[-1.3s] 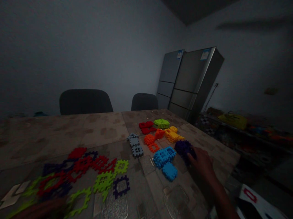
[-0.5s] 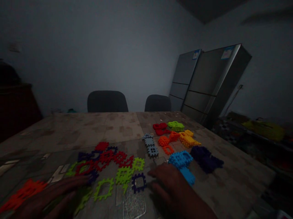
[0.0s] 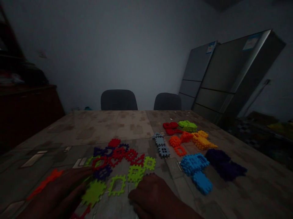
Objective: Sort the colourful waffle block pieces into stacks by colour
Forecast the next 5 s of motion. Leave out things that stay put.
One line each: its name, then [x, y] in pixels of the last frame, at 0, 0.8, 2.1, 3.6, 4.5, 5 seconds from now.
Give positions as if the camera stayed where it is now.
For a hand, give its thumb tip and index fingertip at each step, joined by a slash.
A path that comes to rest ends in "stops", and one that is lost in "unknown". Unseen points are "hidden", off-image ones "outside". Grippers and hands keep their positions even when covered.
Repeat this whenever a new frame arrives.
green lattice square waffle piece: [136, 173] [136, 173] [136, 173] [135, 179] [138, 199] [142, 198]
solid green square waffle piece: [93, 193] [93, 193] hidden [108, 209] [107, 215] [107, 215]
right hand: [134, 207]/[135, 205] [151, 176]/[144, 181] [145, 193]/[140, 204] [145, 186]/[137, 167] [147, 200]/[137, 181] [152, 208]/[135, 179]

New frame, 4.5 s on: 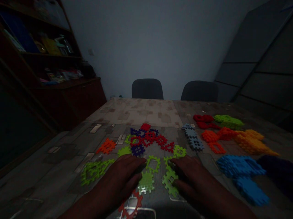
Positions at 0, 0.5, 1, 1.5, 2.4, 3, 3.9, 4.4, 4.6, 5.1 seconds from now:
green lattice square waffle piece: [170, 179] [173, 179] [181, 162] [179, 155] [178, 152] [177, 152] [176, 153] [180, 158] [169, 197] [169, 194]
green four-hole square waffle piece: [179, 151] [179, 151] [179, 151] [179, 151] [179, 149] [177, 150] [176, 152] [179, 159] hidden hidden
left hand: [138, 175]/[147, 164] [139, 189]/[151, 167] [140, 172]/[148, 166] [139, 170]/[146, 166] [132, 159]/[138, 154] [121, 148]/[126, 141] [121, 149]/[128, 143] [128, 155]/[136, 150] [143, 183]/[148, 175] [139, 174]/[147, 165]
right hand: [179, 183]/[168, 164] [183, 192]/[167, 162] [197, 175]/[178, 152] [187, 164]/[177, 143] [183, 156]/[179, 139] [183, 157]/[176, 142] [183, 159]/[176, 141] [186, 167]/[177, 143] [180, 196]/[164, 175] [180, 192]/[164, 180]

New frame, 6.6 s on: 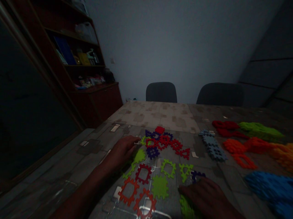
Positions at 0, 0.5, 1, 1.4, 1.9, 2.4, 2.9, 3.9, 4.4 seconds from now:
solid green square waffle piece: [140, 156] [139, 151] [160, 184] [162, 184] [162, 184] [162, 184] [162, 184] [160, 181] [165, 186]
left hand: [136, 147]/[142, 142] [140, 157]/[147, 139] [161, 198]/[172, 178] [155, 199]/[168, 176] [128, 154]/[133, 148] [109, 179]/[119, 157] [119, 168]/[125, 154] [162, 192]/[164, 167] [166, 205]/[170, 175]
right hand: [190, 203]/[180, 189] [196, 209]/[181, 187] [209, 212]/[189, 177] [210, 212]/[189, 182] unknown

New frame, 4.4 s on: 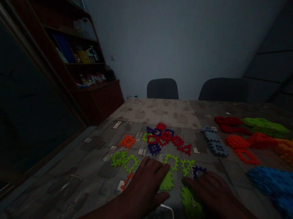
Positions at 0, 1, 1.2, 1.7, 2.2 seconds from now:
left hand: [167, 198]/[171, 170] [163, 194]/[170, 168] [162, 195]/[171, 169] [159, 189]/[170, 169] [157, 190]/[171, 170]
right hand: [200, 201]/[184, 180] [194, 216]/[182, 178] [193, 208]/[181, 178] [196, 216]/[178, 177] [199, 218]/[179, 178]

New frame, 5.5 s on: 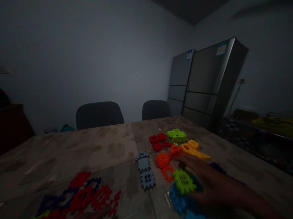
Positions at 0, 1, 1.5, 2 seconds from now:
green lattice square waffle piece: [184, 181] [171, 132] stops
right hand: [189, 193]/[176, 159] [168, 131]/[166, 129] [168, 127]/[167, 126] [154, 142]/[154, 144]

